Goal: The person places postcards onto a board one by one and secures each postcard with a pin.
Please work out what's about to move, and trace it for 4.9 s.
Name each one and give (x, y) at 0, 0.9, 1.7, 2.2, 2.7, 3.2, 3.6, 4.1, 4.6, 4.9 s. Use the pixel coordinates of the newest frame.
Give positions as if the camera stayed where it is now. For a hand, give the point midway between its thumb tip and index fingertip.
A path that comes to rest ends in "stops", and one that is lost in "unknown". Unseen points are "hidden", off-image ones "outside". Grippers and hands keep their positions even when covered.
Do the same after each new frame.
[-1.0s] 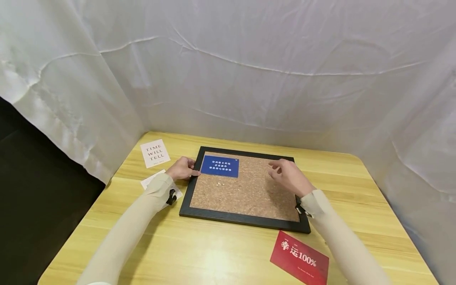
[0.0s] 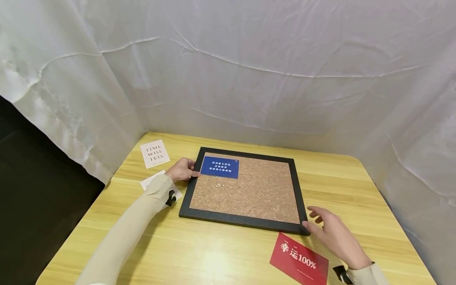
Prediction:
red postcard with white lettering: (299, 260) (299, 260) (300, 260) (300, 259) (299, 259) (302, 257) (305, 260) (302, 252) (298, 241) (295, 235)
right hand: (306, 215) (307, 248) (309, 260) (308, 260) (308, 259) (312, 250) (315, 243) (314, 239) (311, 229) (309, 224)

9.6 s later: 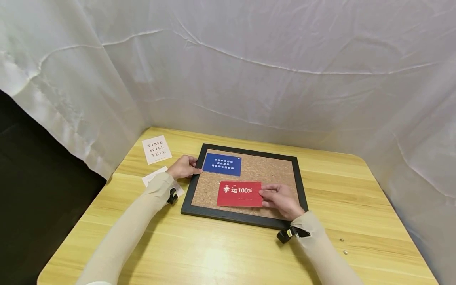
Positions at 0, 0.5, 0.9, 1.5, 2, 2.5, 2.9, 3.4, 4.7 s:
red postcard with white lettering: (239, 194) (239, 192) (234, 190) (225, 190) (220, 188) stops
right hand: (261, 191) (261, 188) (256, 186) (246, 187) (243, 185) stops

